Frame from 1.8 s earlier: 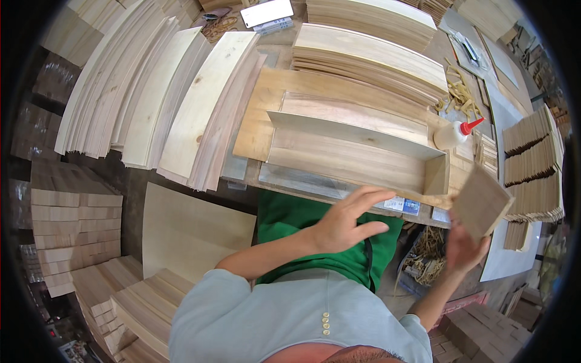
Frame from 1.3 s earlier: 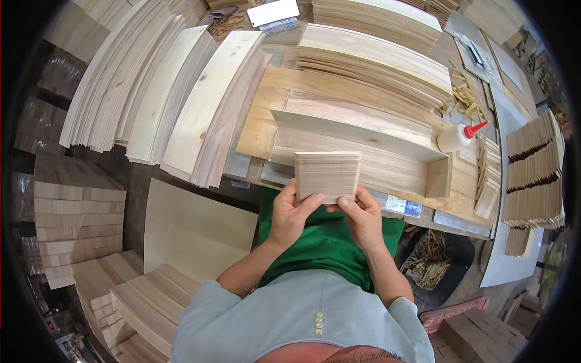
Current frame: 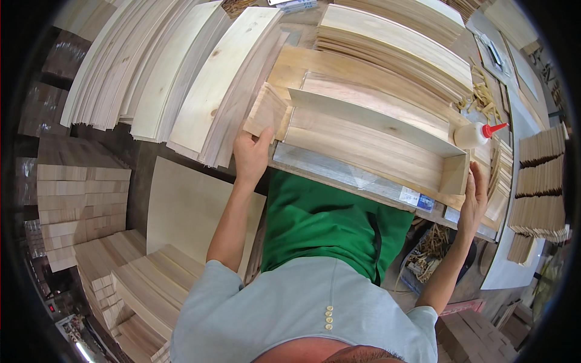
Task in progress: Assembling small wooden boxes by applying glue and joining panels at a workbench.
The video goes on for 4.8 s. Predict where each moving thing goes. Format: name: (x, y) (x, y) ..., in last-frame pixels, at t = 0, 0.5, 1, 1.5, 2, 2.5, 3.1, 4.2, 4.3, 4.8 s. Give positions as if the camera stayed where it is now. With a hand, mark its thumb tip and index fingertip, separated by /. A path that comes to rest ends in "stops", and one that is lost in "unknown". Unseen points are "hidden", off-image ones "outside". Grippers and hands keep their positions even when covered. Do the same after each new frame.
long wooden box: (374, 145) (374, 145) (370, 141) (363, 149) stops
small square wooden end panel: (267, 112) (277, 111) (285, 112) (288, 114) (292, 116) (296, 119) hidden hidden hidden hidden
long wooden side panel: (377, 102) (377, 102) (377, 102) (390, 107) (387, 104) (383, 45) (353, 134) (410, 145) (409, 145) (378, 132)
left hand: (269, 129)/(269, 123) (281, 127)/(277, 118) (290, 134)/(280, 115) (354, 105)/(356, 77) (360, 100)/(361, 81) (367, 23)/(364, 9) (320, 221)/(354, 177) (327, 150)/(362, 105) (329, 149)/(364, 105) (282, 133)/(321, 71)
right hand: (472, 176)/(474, 163) (474, 174)/(469, 163) (473, 174)/(465, 164) (485, 195)/(478, 181) (486, 216)/(480, 203) (466, 209)/(472, 166) (424, 218)/(453, 159) (452, 201)/(468, 147) (453, 201)/(467, 147) (457, 208)/(469, 153)

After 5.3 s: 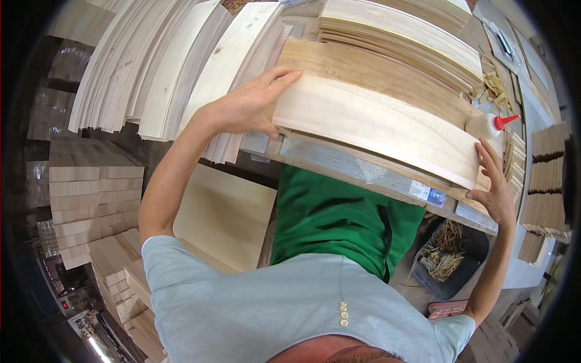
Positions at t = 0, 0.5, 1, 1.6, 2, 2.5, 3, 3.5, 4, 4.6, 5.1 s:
long wooden box: (374, 138) (371, 141) (367, 132) (368, 131) (368, 148) (381, 129) (386, 131) (389, 137) (394, 130) stops
long wooden side panel: (377, 123) (386, 130) (390, 131) (387, 134) (388, 152) hidden hidden hidden hidden hidden hidden
left hand: (270, 134)/(301, 74) (268, 137)/(298, 74) (273, 96)/(278, 98) (268, 97)/(280, 99) (268, 107)/(277, 98) (299, 132)/(301, 68) (306, 124)/(302, 65) (302, 121)/(292, 69) (258, 148)/(252, 115) (252, 162)/(253, 143) (246, 165)/(247, 150)
right hand: (464, 203)/(479, 144) (465, 202)/(479, 145) (480, 159)/(471, 152) (476, 162)/(459, 162) (482, 182)/(471, 163) (464, 190)/(485, 141) (469, 191)/(483, 138) (514, 150)/(514, 138) (477, 88)/(476, 83) (483, 90)/(482, 86) (477, 92)/(476, 91)

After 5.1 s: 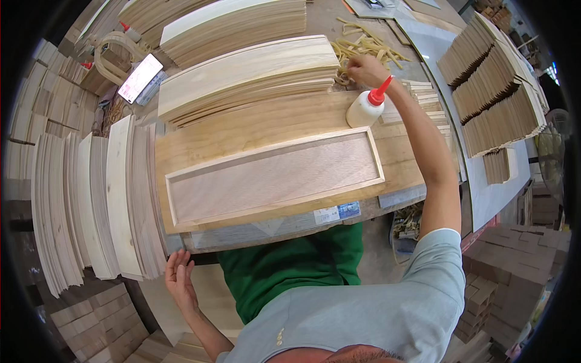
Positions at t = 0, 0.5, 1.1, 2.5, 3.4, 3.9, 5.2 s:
long wooden box: (277, 178) (277, 178) (277, 178) (270, 165) (270, 174) (257, 176) (260, 177)
tan rubber band: (346, 67) (404, 41) (335, 222) hidden hidden hidden hidden
left hand: (179, 267)/(174, 253) (181, 274)/(176, 263) (291, 235)/(265, 199) (171, 164)/(177, 163) (167, 196)/(182, 187) (170, 218)/(154, 168) (167, 262)/(162, 244)
right hand: (350, 69)/(349, 68) (409, 36)/(408, 40) (378, 182)/(356, 163) (378, 119)/(372, 121) (384, 150)/(370, 156) (390, 164)/(377, 108) (368, 49)/(368, 47)

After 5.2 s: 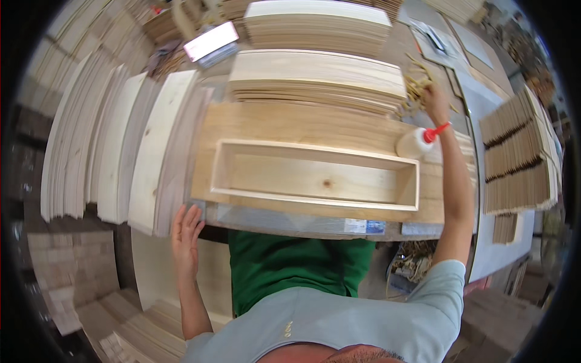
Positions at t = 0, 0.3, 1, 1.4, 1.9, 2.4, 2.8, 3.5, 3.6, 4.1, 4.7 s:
tan rubber band: (419, 87) (450, 85) (446, 87) (314, 192) (295, 238) (309, 178) (313, 158) hidden hidden hidden hidden
left hand: (184, 224)/(183, 206) (191, 228)/(192, 213) (280, 219)/(270, 191) (317, 217)/(313, 204) (257, 239)/(266, 217) (207, 180)/(204, 153) (220, 158)/(219, 133) (221, 134)/(229, 138) (216, 146)/(220, 143) (219, 200)/(211, 152) (233, 203)/(244, 136)
right hand: (426, 90)/(426, 88) (466, 70)/(465, 70) (448, 97)/(444, 81) (323, 203)/(325, 189) (336, 234)/(327, 211) (434, 185)/(435, 166) (426, 170)/(424, 151) (423, 162)/(414, 156) (423, 162)/(414, 154) (428, 163)/(423, 150) (398, 208)/(399, 150)

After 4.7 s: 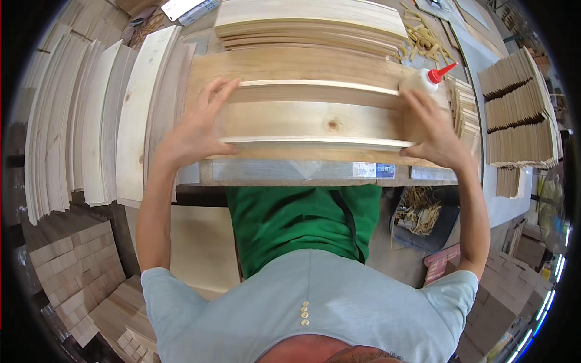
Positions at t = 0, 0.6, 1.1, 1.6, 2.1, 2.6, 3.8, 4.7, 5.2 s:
long wooden box: (318, 116) (320, 113) (311, 113) (317, 115) (321, 114) (338, 122) (138, 284) outside outside
left hand: (229, 155)/(236, 78) (231, 153)/(236, 80) (211, 131)/(216, 104) (218, 122)/(213, 101) (212, 107)/(209, 85) (208, 123)/(203, 95) (188, 278)/(167, 271) outside outside
right hand: (409, 150)/(406, 88) (403, 151)/(400, 91) (428, 122)/(429, 102) (429, 123)/(420, 117) (432, 124)/(423, 114) (440, 126)/(430, 113) (187, 264)/(162, 259) (219, 287)/(206, 286) (227, 279)/(214, 278)

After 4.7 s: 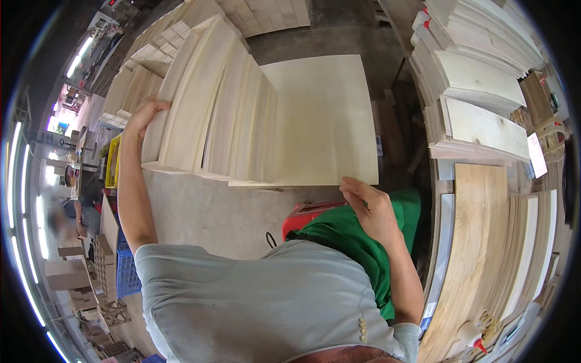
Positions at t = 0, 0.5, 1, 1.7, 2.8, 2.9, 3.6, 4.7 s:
long wooden box: (182, 100) (183, 97) (178, 67) hidden hidden hidden hidden hidden
long wooden side panel: hidden hidden hidden (516, 254) (474, 250) stops
long wooden side panel: hidden hidden hidden (518, 257) (453, 267) (453, 266) (451, 264) (473, 242)
white glue bottle with red nozzle: (470, 335) (470, 335) (470, 335) (470, 335) (470, 335) (470, 335) (470, 335) (464, 291)
left hand: (169, 105)/(172, 101) (168, 106)/(168, 101) (140, 59)/(138, 49) (522, 210)/(523, 193) (441, 212)/(460, 197) (441, 206)/(461, 195) (445, 208)/(477, 194) (480, 290)/(485, 283)
right hand: (348, 195)/(348, 179) (354, 203)/(354, 188) (400, 205)/(402, 190) (500, 307)/(498, 313) (417, 323)/(432, 326) (420, 322)/(435, 324) (441, 324)/(450, 331) (472, 310)/(478, 301)

